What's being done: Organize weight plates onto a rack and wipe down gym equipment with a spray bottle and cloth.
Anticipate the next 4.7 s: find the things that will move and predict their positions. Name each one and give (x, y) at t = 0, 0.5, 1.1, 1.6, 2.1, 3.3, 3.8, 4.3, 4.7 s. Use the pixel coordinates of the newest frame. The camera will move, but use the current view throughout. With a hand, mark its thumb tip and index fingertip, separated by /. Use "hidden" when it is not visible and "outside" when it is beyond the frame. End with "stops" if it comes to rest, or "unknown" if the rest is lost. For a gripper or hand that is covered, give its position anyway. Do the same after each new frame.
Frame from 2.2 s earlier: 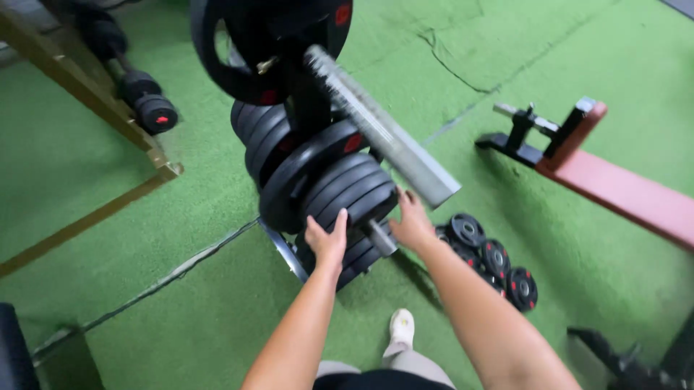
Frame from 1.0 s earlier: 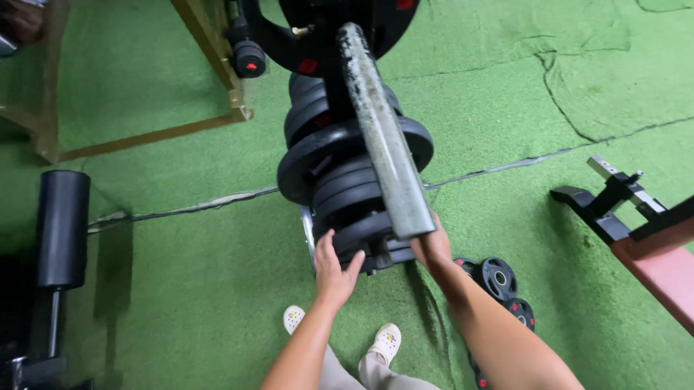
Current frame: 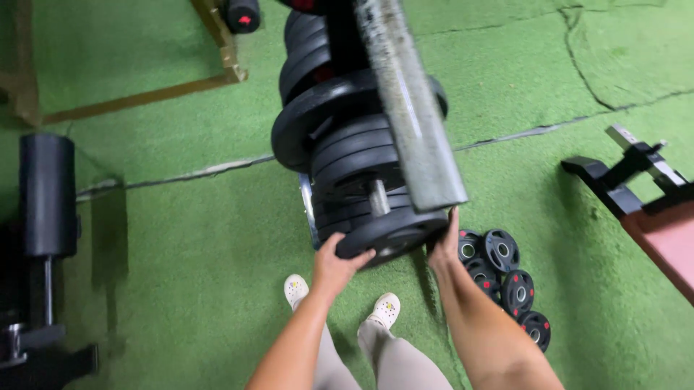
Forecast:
black weight plate: (393, 236) (382, 316) (303, 372) (234, 339) (178, 248) (210, 20) (234, 9) (252, 31) (246, 40)
left hand: (373, 254)/(352, 242) (362, 310)/(351, 291) (286, 359)/(289, 351) (235, 332)/(232, 327) (191, 245)/(191, 250) (190, 20)/(201, 16) (220, 8)/(225, 10) (243, 32)/(244, 35) (230, 42)/(231, 44)
right hand: (455, 209)/(436, 206) (449, 306)/(425, 303) (327, 376)/(340, 376) (217, 377)/(219, 342) (156, 254)/(147, 235) (197, 24)/(201, 19) (223, 13)/(229, 12) (241, 33)/(244, 31) (228, 38)/(228, 40)

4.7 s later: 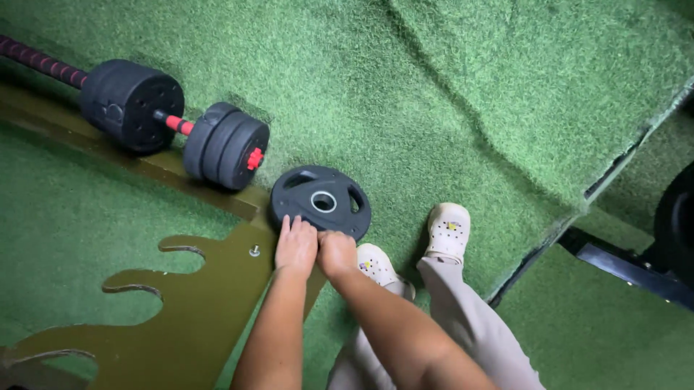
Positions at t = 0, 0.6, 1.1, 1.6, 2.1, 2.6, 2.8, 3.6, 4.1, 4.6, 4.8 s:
left hand: (312, 237)/(310, 231) (356, 270)/(357, 241) outside unknown
right hand: (316, 246)/(315, 244) (374, 280)/(377, 238) outside unknown

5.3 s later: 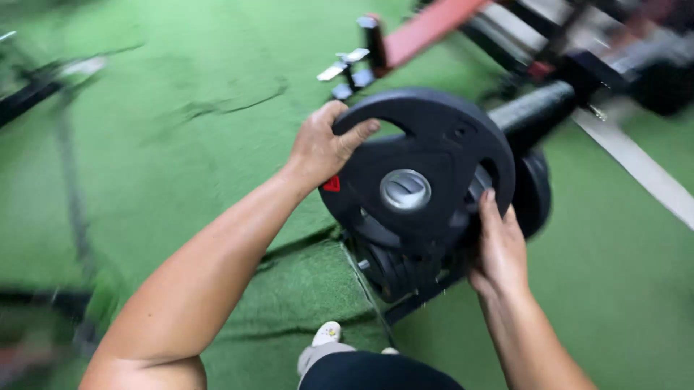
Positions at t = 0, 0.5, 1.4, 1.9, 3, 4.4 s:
larger black plate with red labels: (414, 182) (344, 318) outside outside outside outside
left hand: (378, 126)/(350, 131) (301, 338)/(291, 342) outside outside outside (323, 354)/(317, 332)
right hand: (492, 195)/(479, 185) (384, 265)/(374, 270) outside outside outside (324, 365)/(319, 330)

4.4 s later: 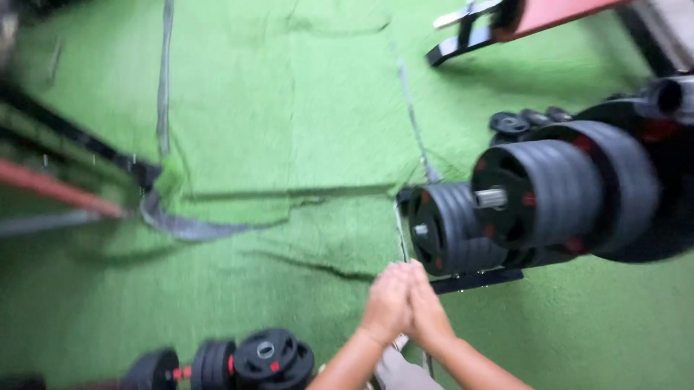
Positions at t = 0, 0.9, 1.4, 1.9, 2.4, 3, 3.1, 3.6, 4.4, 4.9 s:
black plate with red labels: (504, 198) (504, 198) (504, 198) (508, 196) (496, 206) (486, 207) (475, 210) (397, 274) (292, 348) (276, 328)
left hand: (409, 291)/(408, 268) (527, 211)/(548, 180) (525, 171)/(554, 160) (528, 167)/(538, 158) (508, 157)/(526, 154) (487, 159)/(501, 151) (472, 163)/(483, 155) (378, 283)/(372, 272) (296, 345)/(289, 345) (280, 333)/(263, 349)
right hand: (403, 302)/(409, 267) (517, 235)/(559, 194) (524, 232)/(563, 208) (499, 234)/(540, 247) (491, 244)/(506, 252) (486, 238)/(494, 237) (484, 236)/(490, 235) (418, 262)/(415, 258) (308, 377)/(297, 346) (283, 346)/(276, 335)

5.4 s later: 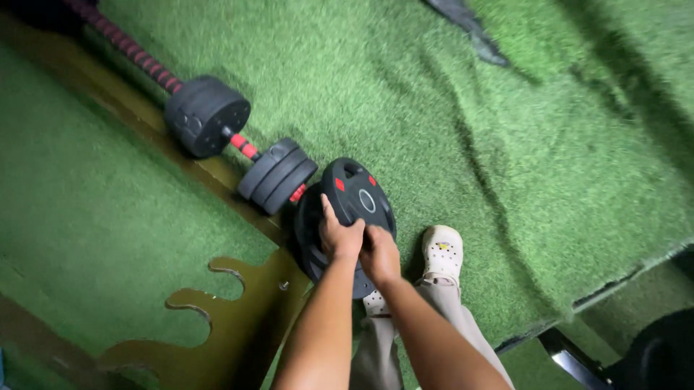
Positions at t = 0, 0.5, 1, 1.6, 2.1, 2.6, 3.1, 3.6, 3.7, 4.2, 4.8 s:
black plate with red labels: (361, 204) (347, 206) (352, 198) stops
left hand: (361, 221)/(322, 193) (340, 251)/(316, 221) outside/(600, 379) unknown
right hand: (359, 245)/(363, 228) (355, 262)/(354, 243) outside unknown

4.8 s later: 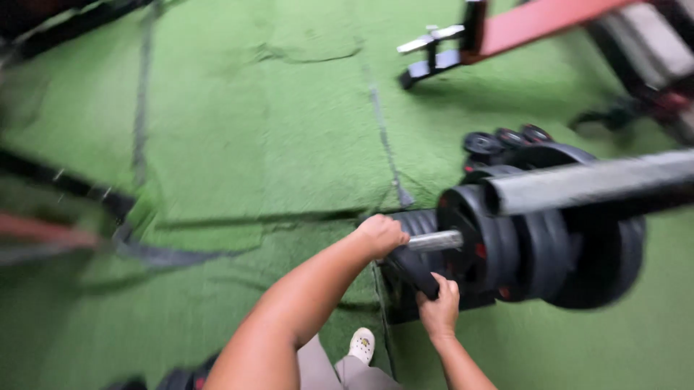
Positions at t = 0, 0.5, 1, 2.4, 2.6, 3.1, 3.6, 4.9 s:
black plate with red labels: (408, 264) (316, 347) (234, 388) (197, 359) (197, 359) (197, 359) (197, 359) hidden
left hand: (395, 245)/(397, 244) (303, 363)/(305, 347) (237, 388)/outside (191, 385)/(174, 382) (207, 372)/(191, 359) (284, 311)/(291, 277) (403, 301)/(430, 271) (433, 238)/(465, 231)
right hand: (423, 295)/(433, 276) (346, 325)/(335, 304) outside/(228, 389) (199, 377)/(185, 366) (221, 352)/(216, 329) (291, 314)/(310, 281) (444, 278)/(482, 254) (428, 284)/(472, 277)

